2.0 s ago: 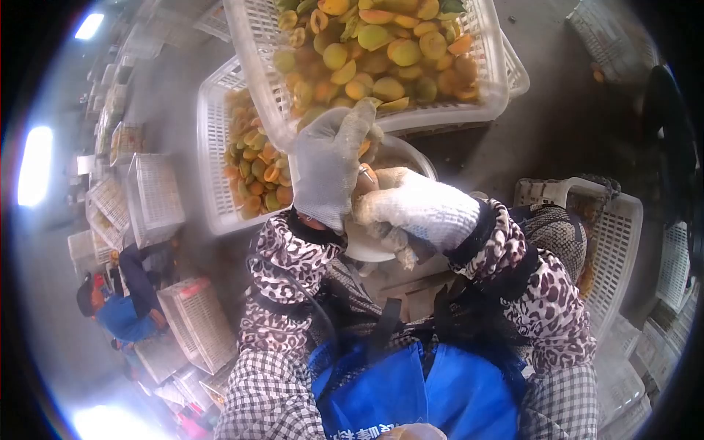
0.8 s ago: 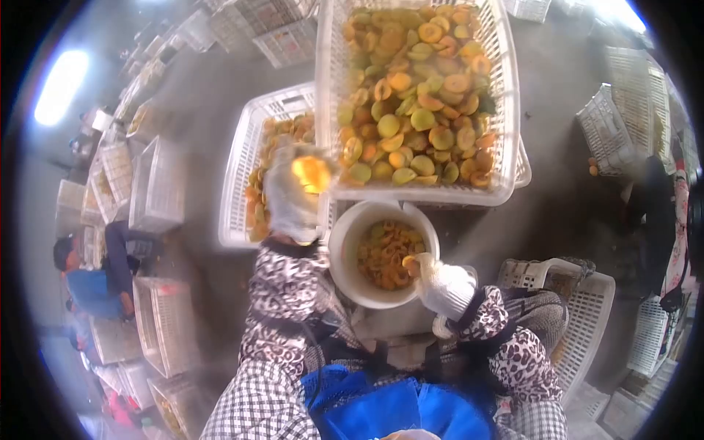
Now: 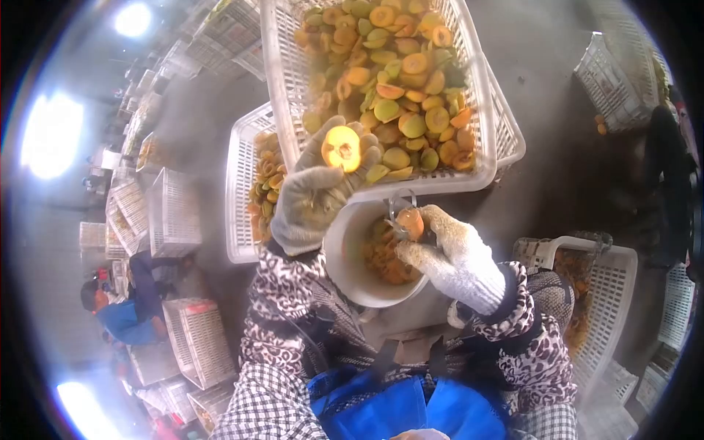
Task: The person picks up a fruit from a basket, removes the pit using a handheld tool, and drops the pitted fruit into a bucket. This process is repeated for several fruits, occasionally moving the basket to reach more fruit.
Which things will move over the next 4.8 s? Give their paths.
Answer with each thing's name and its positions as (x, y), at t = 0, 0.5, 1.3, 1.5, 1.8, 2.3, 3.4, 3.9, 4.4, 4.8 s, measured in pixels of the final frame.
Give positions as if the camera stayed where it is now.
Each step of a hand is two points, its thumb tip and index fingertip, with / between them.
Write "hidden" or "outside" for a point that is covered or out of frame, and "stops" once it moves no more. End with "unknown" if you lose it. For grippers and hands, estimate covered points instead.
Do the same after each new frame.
wooden-handled pitting tool: (407, 220) (392, 217) (373, 227) (366, 243) (367, 244) (366, 268) (386, 213) (391, 222) (386, 231) (372, 238)
yellow peach half: (342, 148) (368, 199) (350, 214) (353, 225) (358, 223) (346, 228) hidden hidden hidden hidden
yellow peach half: hidden hidden hidden hidden hidden hidden (369, 184) (367, 195) (370, 204) (354, 217)
left hand: (326, 149)/(342, 121) (331, 172)/(374, 166) (322, 170)/(360, 182) (343, 182)/(369, 212) (355, 188)/(372, 208) (329, 185)/(347, 199) (341, 160)/(373, 145) (347, 164)/(362, 152) (334, 172)/(370, 175) (323, 166)/(366, 194)
right hand: (401, 251)/(404, 221) (388, 245)/(401, 233) (367, 249)/(379, 239) (366, 282)/(361, 286) (364, 273)/(362, 281) (369, 302)/(361, 301) (382, 236)/(389, 223) (377, 248)/(371, 255) (373, 257)/(378, 247) (369, 266)/(373, 256)

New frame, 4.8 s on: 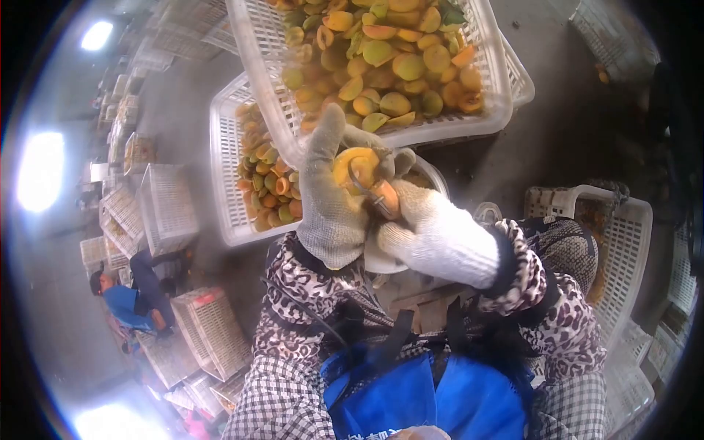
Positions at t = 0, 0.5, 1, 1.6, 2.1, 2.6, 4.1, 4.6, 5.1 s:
wooden-handled pitting tool: (381, 196) (380, 207) (381, 219) (426, 216) (401, 189) (377, 155) (380, 195) (365, 208) (416, 217)
orange peach half: hidden hidden hidden hidden (305, 84) (330, 128) (356, 167) (350, 174) hidden
left hand: (309, 110)/(369, 140) (344, 122)/(378, 153) (342, 118)/(365, 140) (347, 71)/(329, 62) (283, 75)/(310, 68) (308, 98)/(341, 99) (314, 112)/(359, 154) (345, 103)/(348, 152) (222, 137)/(231, 149)
right hand: (381, 231)/(384, 218) (381, 247)/(372, 241) (390, 262)/(371, 256) (435, 228)/(436, 222) (417, 214)/(416, 186) (370, 186)/(380, 165) (380, 223)/(378, 223) (379, 248)/(381, 250) (430, 226)/(432, 213)

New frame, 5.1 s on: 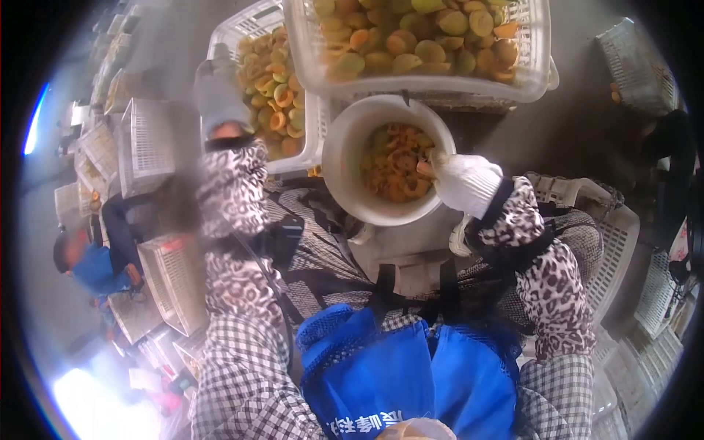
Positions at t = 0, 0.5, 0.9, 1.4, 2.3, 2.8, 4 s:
wooden-handled pitting tool: (426, 167) (496, 97) (503, 93) (492, 90) (398, 146) (400, 139) (429, 166)
orange peach half: hidden hidden hidden (409, 152) (384, 117) (382, 106) hidden
left hand: (227, 51)/(232, 67) (419, 173)/(415, 170) (399, 188)/(393, 185) (408, 139)/(409, 133) (360, 52)/(402, 82) (361, 46)/(400, 87) (392, 42)/(376, 15)
right hand: (440, 178)/(442, 167) (503, 123)/(492, 117) (504, 117)/(494, 110) (490, 117)/(482, 114) (410, 178)/(418, 148) (400, 187)/(400, 193) (438, 176)/(440, 171)

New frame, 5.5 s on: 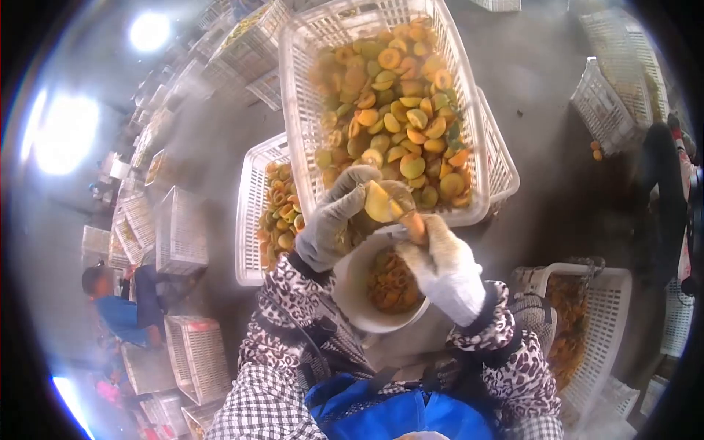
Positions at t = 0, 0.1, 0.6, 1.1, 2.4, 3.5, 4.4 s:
wooden-handled pitting tool: (411, 222) (383, 244) (369, 242) (362, 255) (375, 262) (381, 276) (425, 300)
yellow peach half: (380, 202) (371, 215) (349, 233) (347, 242) (365, 251) (374, 257) hidden
left hand: (359, 185)/(380, 169) (346, 192)/(379, 182) (317, 201)/(356, 202) (327, 208)/(357, 223) (354, 227)/(374, 230) (373, 224)/(386, 246) (292, 193)/(275, 193)
right hand: (406, 247)/(415, 227) (386, 265)/(395, 242) (373, 260)/(381, 252) (364, 277)/(372, 271) (381, 282)/(386, 269) (380, 301)/(381, 306) (427, 298)/(433, 305)

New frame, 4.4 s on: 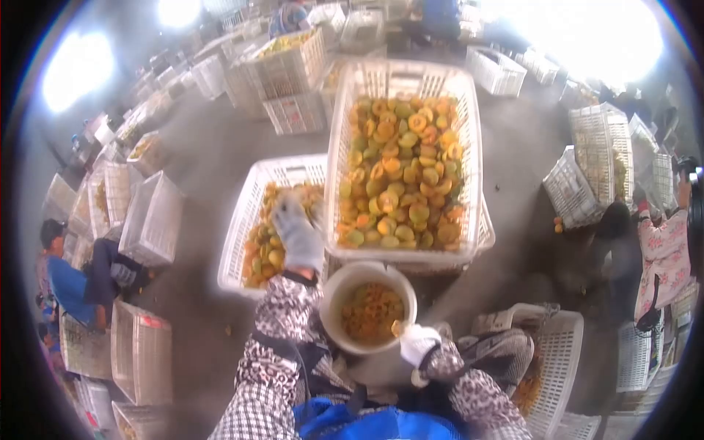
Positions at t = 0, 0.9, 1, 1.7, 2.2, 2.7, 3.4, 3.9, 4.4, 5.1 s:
wooden-handled pitting tool: (400, 329) (398, 48) (392, 60) hidden hidden hidden hidden (453, 227) (443, 235) (385, 250)
white plastic basket of fruit halves: (403, 165) (373, 131) (375, 136) (375, 137) (369, 124) (377, 144) (375, 151) (394, 168) (404, 194) (404, 194)
yellow peach half: hidden hidden hidden hidden hidden hidden (358, 205) (358, 205) (358, 205) (370, 233)
left hand: (323, 202)/(308, 197) (398, 251)/(398, 246) (387, 248)/(393, 239) (404, 258)/(414, 244) (415, 260)/(425, 250) (443, 271)/(459, 263) (445, 258)/(470, 243) (423, 259)/(424, 256) (383, 196)/(379, 186) (363, 210)/(379, 211)
right hand: (403, 327)/(407, 334) (399, 53)/(400, 40) (394, 66)/(396, 57) (388, 58)/(396, 58) (381, 42)/(397, 44) (398, 49)/(407, 37) (415, 49)/(429, 38) (436, 233)/(437, 232) (444, 245)/(442, 237) (384, 265)/(389, 255)

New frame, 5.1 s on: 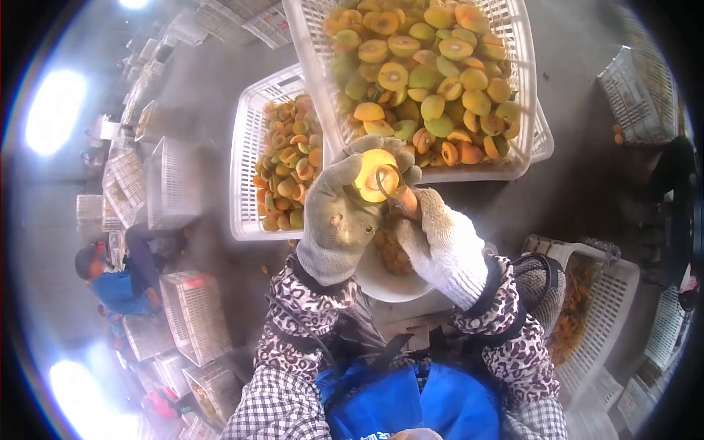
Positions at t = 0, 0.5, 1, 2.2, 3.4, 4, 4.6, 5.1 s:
wooden-handled pitting tool: (403, 198) (385, 215) (399, 228) (394, 251) (430, 213) (414, 213) (410, 232) (413, 237)
yellow peach half: (375, 175) (368, 200) (388, 204) (319, 199) hidden hidden hidden hidden
yellow peach half: hidden hidden hidden hidden (400, 186) (398, 200) (403, 219) (407, 221)
left hand: (349, 149)/(382, 141) (350, 162)/(385, 175) (389, 177)/(405, 179) (346, 194)/(332, 182) (374, 162)/(404, 153) (388, 172)/(404, 171) (402, 186)/(418, 195) (405, 191)/(420, 199)
right hand: (401, 224)/(409, 204) (388, 241)/(399, 232) (395, 258)/(391, 252) (402, 275)/(400, 262) (424, 234)/(434, 220) (412, 237)/(426, 217) (411, 253)/(419, 234) (405, 260)/(414, 253)

